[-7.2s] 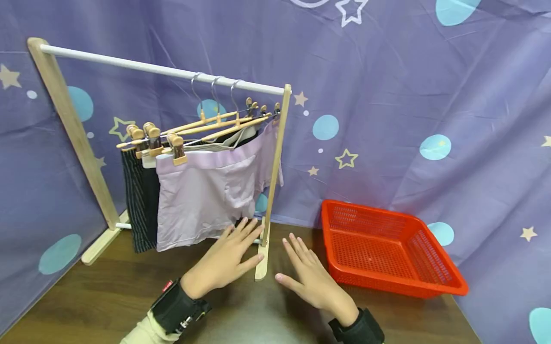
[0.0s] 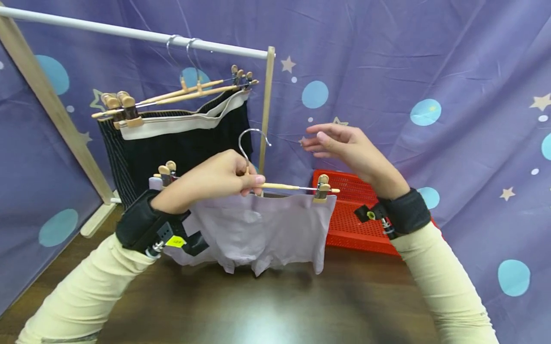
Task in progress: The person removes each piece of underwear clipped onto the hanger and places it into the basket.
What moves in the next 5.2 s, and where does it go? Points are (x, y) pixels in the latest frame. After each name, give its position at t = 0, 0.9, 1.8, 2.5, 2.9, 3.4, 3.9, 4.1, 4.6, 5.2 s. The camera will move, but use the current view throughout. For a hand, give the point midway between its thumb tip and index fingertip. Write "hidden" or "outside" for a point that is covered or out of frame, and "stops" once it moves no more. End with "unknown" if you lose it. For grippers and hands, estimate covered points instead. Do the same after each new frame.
wooden clip hanger: (250, 184) (251, 189) (250, 195) stops
right hand: (305, 135) (308, 184) (293, 191) stops

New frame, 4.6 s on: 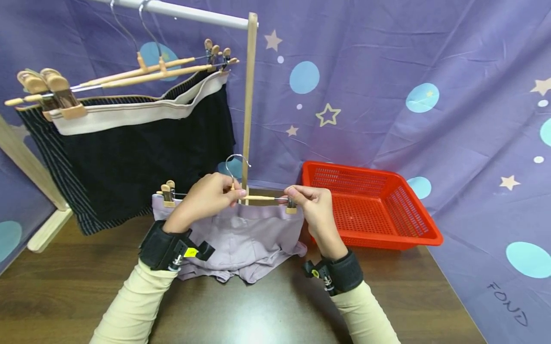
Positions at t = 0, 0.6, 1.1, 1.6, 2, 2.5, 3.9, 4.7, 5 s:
lilac boxer briefs: (241, 240) (240, 240) (239, 246) (238, 248) (238, 248) (233, 249) (235, 271) (236, 287) (234, 287)
wooden clip hanger: (236, 197) (234, 197) (236, 197) (235, 197) (236, 197) (238, 198) (250, 236) (260, 235) (260, 229)
left hand: (234, 197) (234, 196) (235, 196) (235, 196) (236, 196) (236, 199) (251, 239) (264, 232) (262, 227)
right hand: (280, 190) (279, 190) (280, 189) (280, 189) (280, 189) (281, 189) (286, 186) (294, 178) (287, 190)

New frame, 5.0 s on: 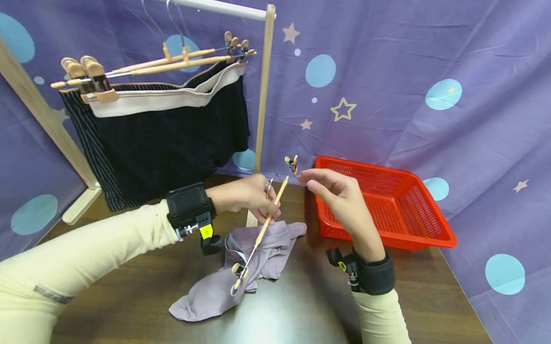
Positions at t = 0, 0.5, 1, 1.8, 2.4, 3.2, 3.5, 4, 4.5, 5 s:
lilac boxer briefs: (243, 268) (234, 273) (233, 275) (233, 275) (235, 274) (245, 270) (246, 271) (247, 270) (242, 278) (242, 278)
wooden clip hanger: (269, 216) (266, 205) (269, 200) (272, 200) (274, 199) (282, 195) (283, 194) (286, 194) stops
left hand: (271, 214) (267, 202) (270, 198) (273, 199) (275, 196) (284, 191) (285, 192) (288, 189) stops
right hand: (297, 180) (260, 232) (243, 252) (240, 255) (242, 255) (243, 246) (242, 245) (242, 244) (243, 241) (245, 239)

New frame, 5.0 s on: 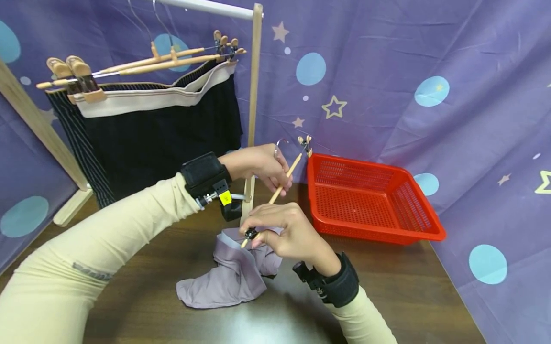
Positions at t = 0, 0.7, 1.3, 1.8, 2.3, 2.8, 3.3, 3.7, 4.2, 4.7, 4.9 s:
lilac boxer briefs: (236, 276) (236, 276) (236, 276) (236, 276) (236, 276) (236, 276) (229, 272) (232, 270) (253, 270) (271, 260) (280, 243)
wooden clip hanger: (280, 189) (280, 189) (275, 189) (268, 192) (266, 194) (257, 199) (256, 202) stops
left hand: (283, 185) (284, 186) (277, 186) (272, 188) (268, 189) (258, 192) (257, 198) (257, 201) stops
right hand: (237, 237) (240, 240) (242, 239) (279, 198) (263, 233) (236, 260) (236, 257) (245, 259) (258, 258) (278, 246) (290, 232)

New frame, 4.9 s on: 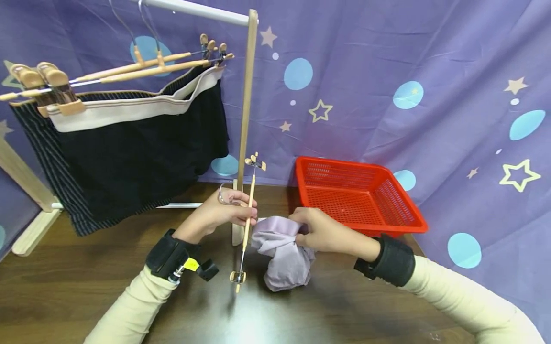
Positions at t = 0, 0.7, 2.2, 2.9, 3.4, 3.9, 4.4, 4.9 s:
lilac boxer briefs: (284, 251) (359, 141) (386, 129) (377, 165) (372, 180) (369, 191) (365, 196) (360, 200)
right hand: (289, 238) (363, 125) (391, 114) (380, 151) (376, 168) (373, 180) (370, 184) (364, 189)

